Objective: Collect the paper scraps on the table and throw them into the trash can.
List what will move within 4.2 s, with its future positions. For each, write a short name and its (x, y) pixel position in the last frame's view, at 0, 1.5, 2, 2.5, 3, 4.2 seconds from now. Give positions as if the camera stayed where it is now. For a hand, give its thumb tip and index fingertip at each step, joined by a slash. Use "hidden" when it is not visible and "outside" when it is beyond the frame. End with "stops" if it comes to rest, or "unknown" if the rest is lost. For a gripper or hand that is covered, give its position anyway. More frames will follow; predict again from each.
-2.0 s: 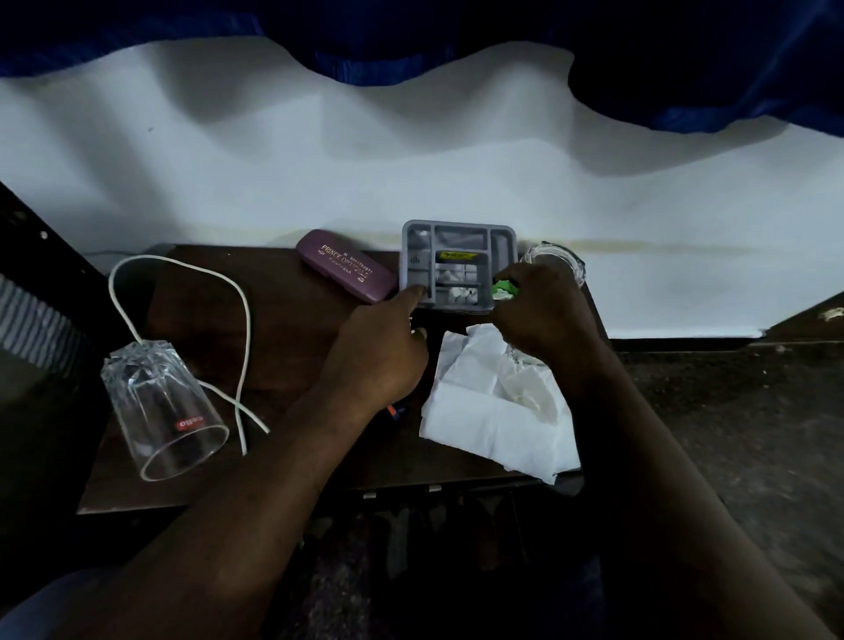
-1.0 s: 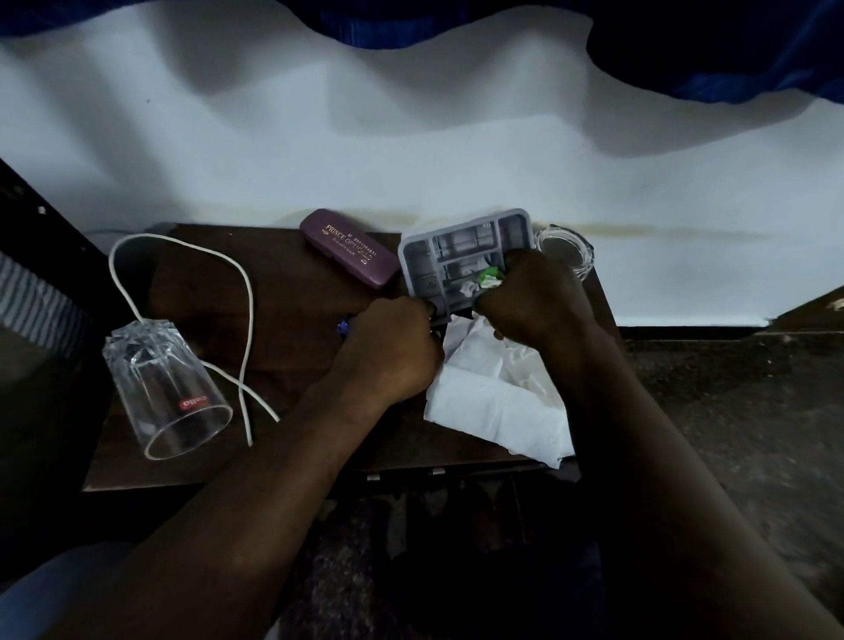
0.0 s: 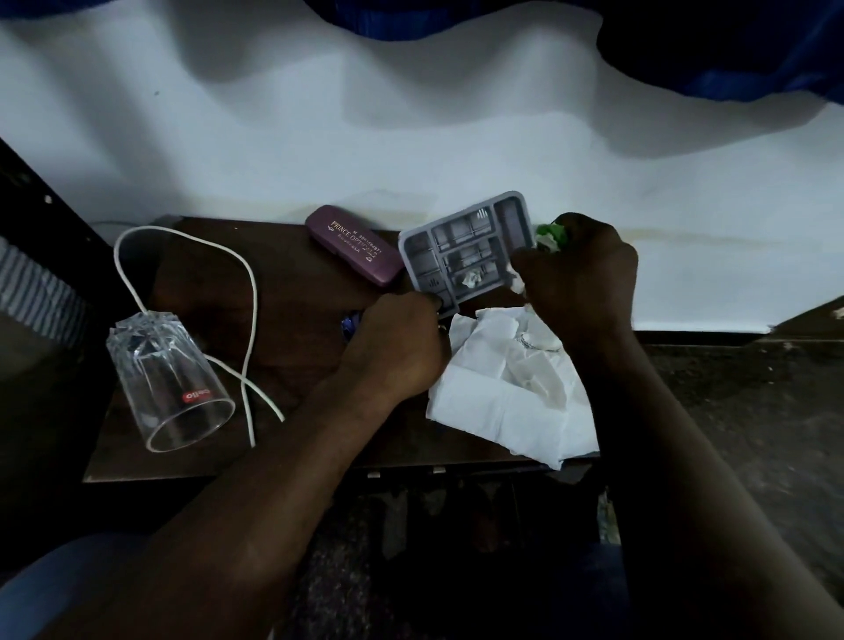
gray plastic organizer box: (467, 252) (474, 248) (459, 241) (448, 235) stops
white and green paper scraps: (549, 238) (471, 291) (519, 259) (486, 290) hidden (590, 455)
left hand: (438, 315)/(440, 310) (441, 318)/(441, 292) (444, 311)/(444, 247) (447, 246)/(470, 272) (448, 252)/(462, 270) (532, 372)/(525, 400)
right hand: (524, 255)/(556, 268) (461, 309)/(470, 301) (498, 284)/(501, 270) (507, 214)/(466, 256) (444, 258)/(441, 259) (593, 406)/(581, 433)

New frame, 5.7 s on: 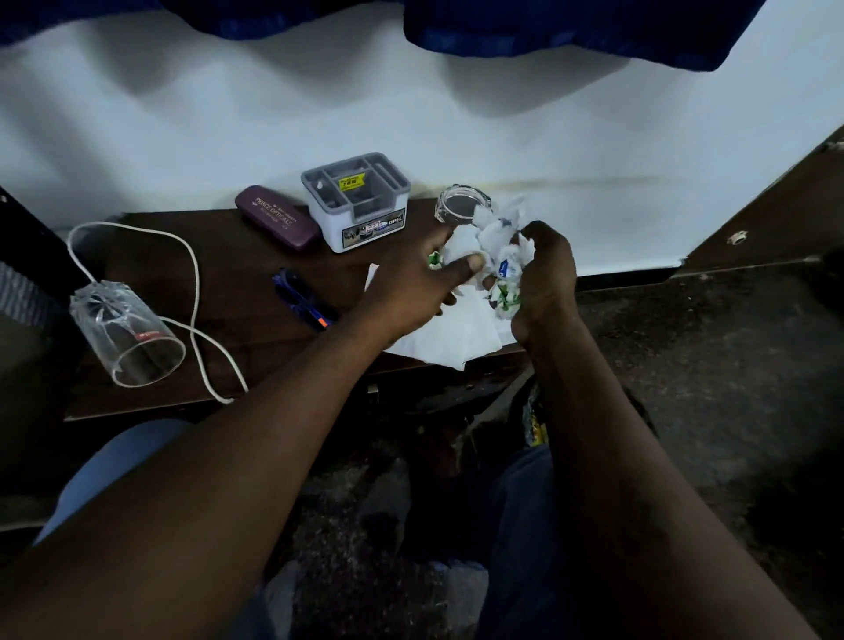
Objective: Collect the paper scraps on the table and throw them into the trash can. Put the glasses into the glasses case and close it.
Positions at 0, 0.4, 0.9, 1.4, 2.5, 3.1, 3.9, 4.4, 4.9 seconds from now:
white and green paper scraps: (493, 257) (544, 304) (730, 380) (674, 412) (587, 420) (570, 414) stops
left hand: (479, 254)/(472, 231) (554, 256)/(553, 292) (734, 348)/(730, 329) (668, 390)/(639, 396) (581, 453)/(600, 415) (618, 403)/(618, 395) (280, 338)/(289, 318) (208, 296)/(224, 273) (246, 247)/(258, 225)
right hand: (513, 237)/(488, 244) (552, 241)/(523, 259) (719, 350)/(682, 344) (678, 407)/(665, 409) (585, 438)/(596, 430) (621, 409)/(615, 406) (305, 341)/(303, 325) (227, 306)/(233, 289) (280, 270)/(274, 238)

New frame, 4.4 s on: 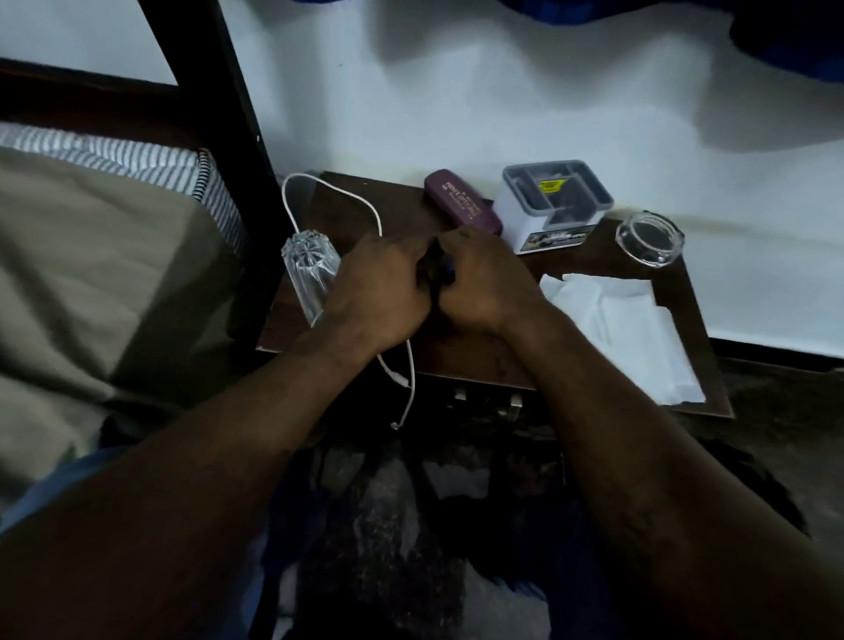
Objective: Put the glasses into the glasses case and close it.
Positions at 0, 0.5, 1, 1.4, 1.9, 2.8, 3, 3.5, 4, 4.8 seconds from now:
maroon glasses case: (462, 203) (460, 202) (461, 207) (448, 206) (443, 182) (452, 197) (454, 202) (451, 204) (464, 207) (475, 215)
left hand: (423, 273)/(435, 253) (457, 232)/(468, 212) (455, 230)/(469, 207) (446, 214)/(450, 194) (438, 175)/(434, 182) (466, 164)/(473, 186) (476, 171)/(477, 186) (475, 179)/(475, 188) (453, 203)/(459, 176) (460, 190)/(464, 188)
right hand: (441, 288)/(435, 270) (466, 260)/(464, 227) (457, 239)/(469, 210) (444, 242)/(449, 215) (445, 183)/(469, 177) (487, 190)/(490, 179) (496, 180)/(490, 171) (491, 186)/(492, 182) (523, 161)/(524, 193) (535, 162)/(527, 182)

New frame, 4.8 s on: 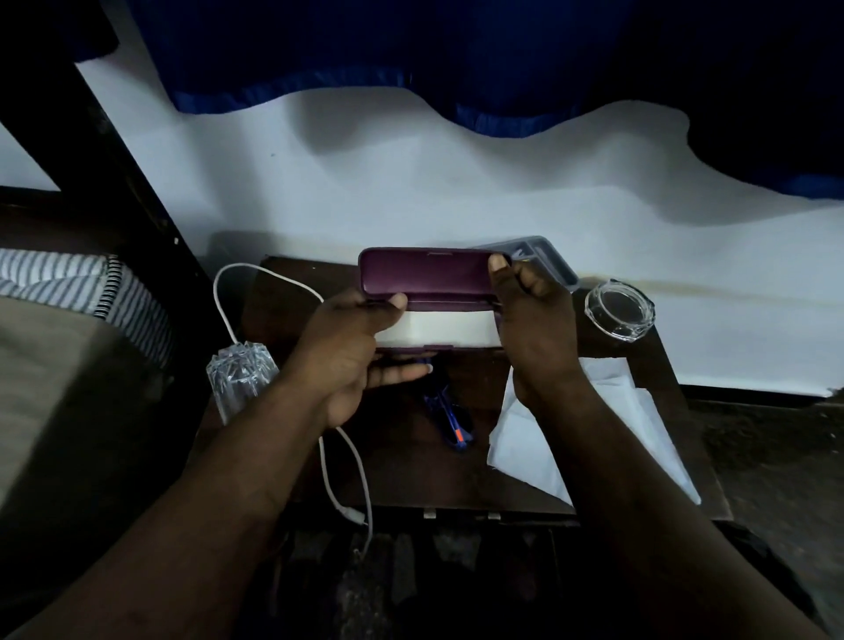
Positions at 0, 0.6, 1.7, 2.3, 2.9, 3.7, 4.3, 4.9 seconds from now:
maroon glasses case: (433, 303) (397, 283) (345, 276) (373, 290) (384, 294) (399, 295) (403, 296) (394, 290)
blue-framed glasses: (444, 406) (444, 406) (446, 380) (453, 269) (428, 277) (392, 321) (394, 327) (390, 320)
left hand: (408, 297)/(413, 292) (330, 238)/(365, 260) (259, 229)/(307, 253) (299, 244)/(349, 270) (314, 246)/(361, 271) (336, 259)/(379, 291) (338, 259)/(380, 293) (316, 253)/(361, 280)
right hand: (489, 260)/(482, 289) (477, 262)/(475, 283) (435, 376)/(448, 375) (465, 290)/(450, 275) (431, 291)/(447, 300) (401, 320)/(405, 308) (396, 331)/(398, 318) (491, 242)/(488, 266)

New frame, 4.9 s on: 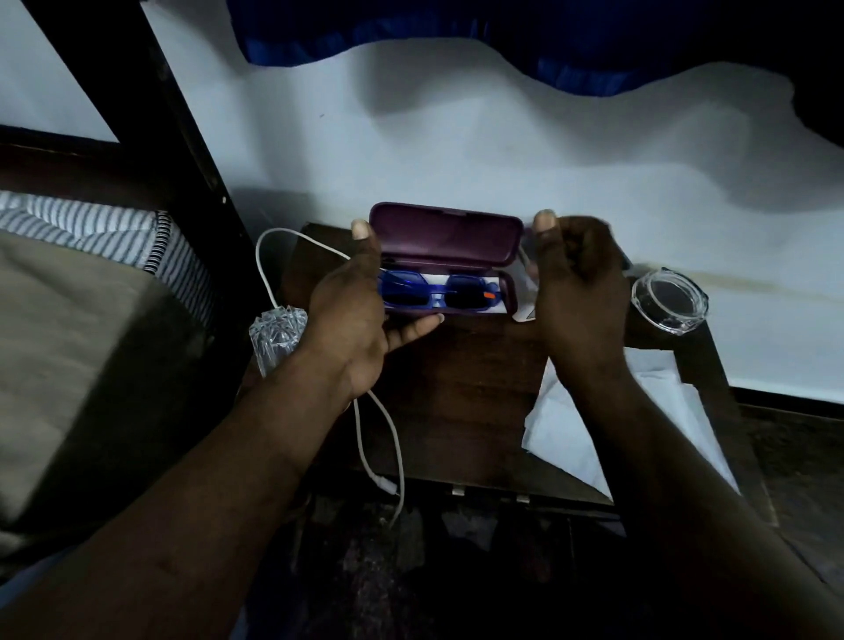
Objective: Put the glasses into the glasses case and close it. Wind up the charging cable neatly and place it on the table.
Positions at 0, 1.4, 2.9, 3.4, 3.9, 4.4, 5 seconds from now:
clear drinking glass: (282, 346) (282, 346) (282, 346) (282, 346) (282, 346) (282, 346) (292, 380)
left hand: (367, 218)/(410, 249) (408, 256)/(400, 251) (422, 312)/(425, 279) (418, 310)/(425, 271) (424, 305)/(434, 312) (350, 301)/(354, 280) (329, 349)/(278, 294)
right hand: (551, 215)/(542, 242) (484, 262)/(485, 270) (436, 330)/(438, 291) (430, 330)/(442, 273) (430, 323)/(430, 286) (339, 370)/(363, 353) (361, 384)/(376, 368)

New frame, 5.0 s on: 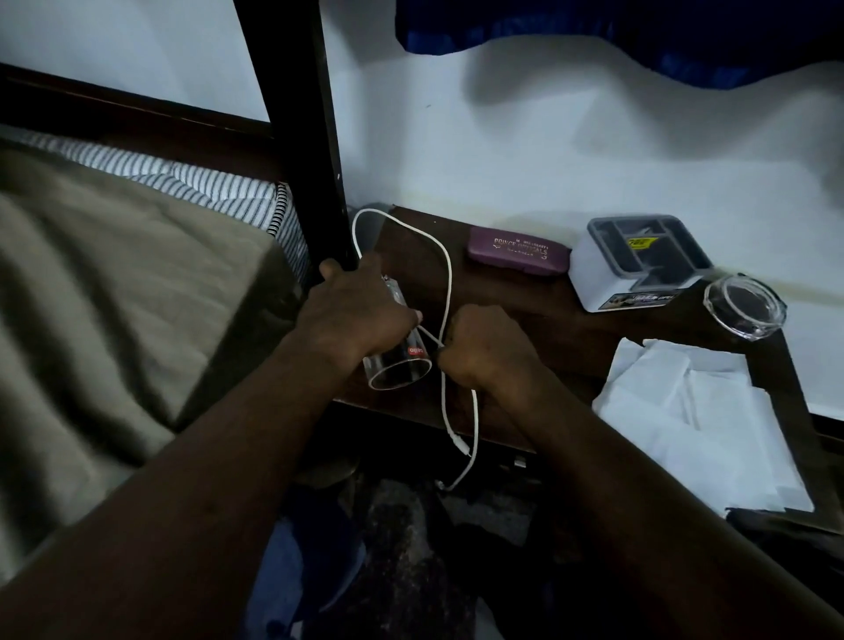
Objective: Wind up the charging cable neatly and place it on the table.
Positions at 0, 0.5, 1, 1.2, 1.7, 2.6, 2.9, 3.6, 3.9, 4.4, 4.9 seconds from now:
white charging cable: (406, 226) (440, 229) (473, 220) (462, 220) (433, 188) (392, 251) (416, 266) (543, 332) (541, 340) (527, 277) (525, 296)
clear drinking glass: (393, 338) (425, 335) (497, 311) (500, 310) (498, 302) (493, 307) stops
left hand: (423, 315)/(379, 263) (445, 299)/(394, 239) (520, 309)/(483, 276) (521, 303)/(472, 256) (499, 305)/(456, 239) (459, 279)/(475, 281) (462, 290)/(456, 321) (553, 405)/(547, 388) (514, 427)/(509, 407) (557, 301)/(545, 308) (514, 335)/(536, 335)
right hand: (444, 352)/(455, 340) (504, 268)/(502, 290) (559, 233)/(558, 249) (566, 237)/(568, 253) (545, 231)/(542, 232) (472, 288)/(478, 310) (510, 284)/(503, 300) (642, 429)/(632, 426) (722, 463)/(662, 478) (631, 314)/(582, 349) (619, 313)/(589, 292)

